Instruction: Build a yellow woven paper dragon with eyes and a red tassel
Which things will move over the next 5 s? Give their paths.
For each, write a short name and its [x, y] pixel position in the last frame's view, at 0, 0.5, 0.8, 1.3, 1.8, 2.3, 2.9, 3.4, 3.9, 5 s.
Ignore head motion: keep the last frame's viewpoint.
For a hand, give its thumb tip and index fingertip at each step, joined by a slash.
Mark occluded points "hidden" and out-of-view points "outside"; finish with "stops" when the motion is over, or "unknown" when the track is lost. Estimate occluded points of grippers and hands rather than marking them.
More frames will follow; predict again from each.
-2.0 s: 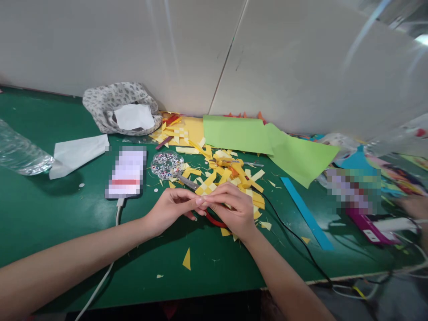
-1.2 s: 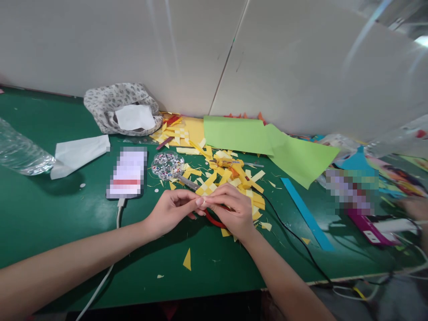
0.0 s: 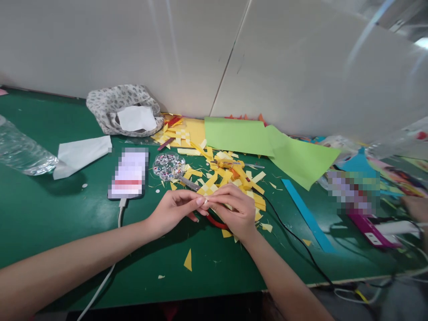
left hand: [206, 200]/[209, 205] [207, 201]/[208, 205] [207, 200]/[208, 205] [207, 200]/[208, 204] [206, 198]/[206, 200] [205, 195]/[201, 197] [205, 196]/[202, 200] [205, 198]/[203, 201] [204, 196]/[200, 200] [193, 198]/[193, 193]
right hand: [207, 201]/[205, 200] [209, 201]/[205, 200] [208, 201]/[205, 200] [209, 201]/[205, 201] [208, 199]/[204, 199] [208, 197]/[205, 197] [208, 198]/[203, 198] [209, 199]/[204, 199] [211, 196]/[209, 197] [211, 191]/[208, 190]

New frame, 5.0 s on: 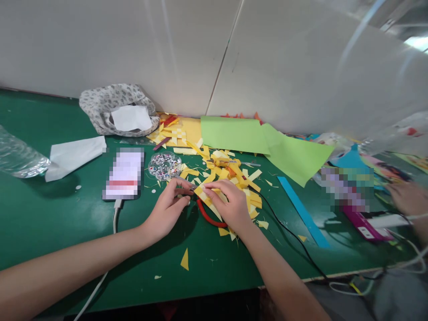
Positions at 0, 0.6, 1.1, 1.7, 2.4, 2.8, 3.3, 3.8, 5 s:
yellow woven paper piece: [207, 195] [206, 194] [206, 195] [206, 195] [204, 191] [205, 184] [207, 182] [207, 182] [209, 187]
left hand: [189, 197]/[189, 192] [189, 198]/[188, 189] [190, 198]/[188, 190] [191, 197]/[187, 189] [196, 193]/[184, 188] [196, 192]/[184, 188] [199, 194]/[188, 190] [197, 193]/[188, 190] [197, 191]/[179, 191]
right hand: [207, 190]/[204, 189] [201, 191]/[198, 190] [201, 191]/[198, 190] [204, 189]/[200, 189] [203, 195]/[197, 193] [209, 192]/[205, 191] [204, 194]/[195, 192] [204, 194]/[195, 191] [217, 188]/[230, 163]

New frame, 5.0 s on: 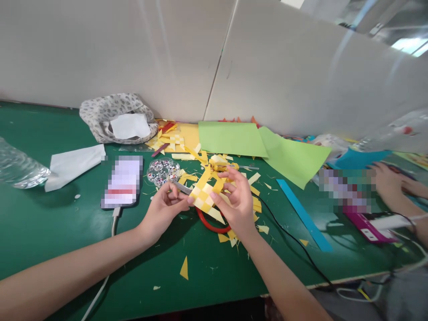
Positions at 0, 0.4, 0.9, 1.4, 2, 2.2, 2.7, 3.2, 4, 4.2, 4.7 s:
yellow woven paper piece: [206, 193] [204, 194] [206, 207] [205, 213] [199, 221] [200, 220] [207, 214] [203, 218] [200, 217] [199, 207] [195, 195]
yellow woven paper piece with googly eye: [175, 143] [175, 143] [175, 143] [175, 143] [175, 143] [172, 138] [160, 137] [166, 142] [166, 159] [167, 165] [167, 165]
left hand: [194, 197]/[176, 197] [193, 195]/[177, 195] [193, 200]/[191, 202] [192, 205]/[196, 206] [195, 209]/[201, 209] [195, 208]/[201, 209] [193, 210]/[201, 209] [192, 211]/[199, 209] [196, 201]/[198, 200] [191, 194]/[192, 193] [192, 202]/[185, 190]
right hand: [214, 193]/[226, 169] [210, 193]/[223, 167] [205, 162]/[203, 155] [169, 142]/[172, 136] [159, 121]/[161, 117] [163, 120]/[166, 117] [158, 130]/[163, 126] [156, 128]/[160, 126] [170, 159]/[178, 146] [200, 139]/[206, 136] [227, 176]/[236, 168]

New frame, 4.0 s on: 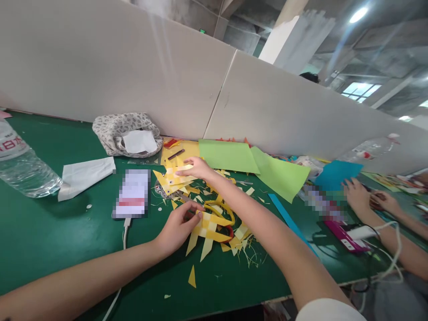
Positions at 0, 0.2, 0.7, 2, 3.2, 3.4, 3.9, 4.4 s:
yellow woven paper piece: [207, 226] [205, 218] [201, 206] [187, 195] [187, 195] [187, 194] [196, 212] [184, 222]
yellow hot glue gun: [219, 185] [219, 185] [223, 182] [222, 177] [222, 176] [222, 177] [222, 181] [223, 180]
translucent glue stick: hidden hidden hidden [240, 161] [244, 159] [245, 159] [240, 176] [238, 177]
left hand: [203, 211]/[204, 211] [198, 205]/[198, 204] [199, 212]/[192, 202] [193, 198]/[190, 194] [194, 198]/[191, 194] [193, 198]/[191, 193] [202, 212]/[199, 208] [193, 221]/[190, 216]
right hand: [177, 173]/[184, 161] [205, 157]/[208, 155] [226, 190]/[233, 183] [227, 187]/[231, 178] [229, 187]/[231, 180] [227, 188]/[231, 179] [223, 186]/[231, 179] [174, 178]/[178, 161]

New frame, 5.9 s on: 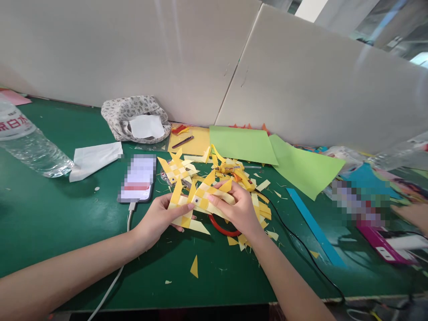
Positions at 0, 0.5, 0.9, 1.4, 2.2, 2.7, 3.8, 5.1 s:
yellow woven paper piece: [182, 209] [181, 210] [180, 210] [180, 212] [170, 202] [170, 202] [171, 201] [179, 219]
yellow woven paper piece with googly eye: [209, 197] [208, 198] [208, 199] [209, 201] [195, 193] [194, 193] [195, 191] [200, 203]
yellow hot glue gun: [233, 169] [233, 169] [233, 169] [233, 169] [234, 171] [240, 166] [243, 171] [245, 178]
translucent glue stick: [252, 167] [252, 167] [252, 167] [252, 167] [253, 166] hidden [267, 153] [295, 152]
left hand: [195, 203]/[191, 202] [195, 203]/[191, 204] [195, 204]/[191, 204] [196, 205]/[190, 206] [187, 198]/[180, 192] [186, 194]/[179, 190] [188, 196]/[183, 188] [288, 160]/[277, 164]
right hand: [209, 196]/[215, 190] [209, 198]/[213, 192] [209, 199]/[213, 191] [210, 201]/[213, 191] [232, 179]/[244, 174] [242, 171]/[252, 163] [248, 179]/[254, 163] [247, 186]/[258, 187]

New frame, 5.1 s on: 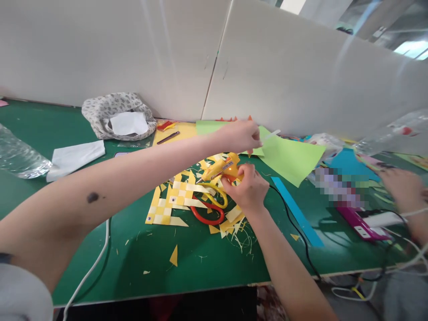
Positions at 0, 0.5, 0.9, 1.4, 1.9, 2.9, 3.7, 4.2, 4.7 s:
translucent glue stick: [267, 137] [269, 137] [263, 137] [261, 137] [259, 135] [259, 133] [257, 139] [257, 139] [248, 146]
left hand: [260, 145]/[252, 151] [260, 146]/[257, 151] [255, 144]/[252, 150] [255, 144]/[251, 150] [252, 143]/[249, 151] [254, 141]/[250, 149] [220, 131]/[221, 128] [165, 144]/[165, 143] [148, 176]/[154, 165]
right hand: [227, 175]/[237, 175] [224, 172]/[241, 164] [221, 170]/[233, 167] [222, 170]/[234, 168] [221, 170]/[234, 168] [223, 169]/[234, 168] [223, 168]/[234, 168] [223, 168]/[233, 167] [218, 173]/[227, 169]

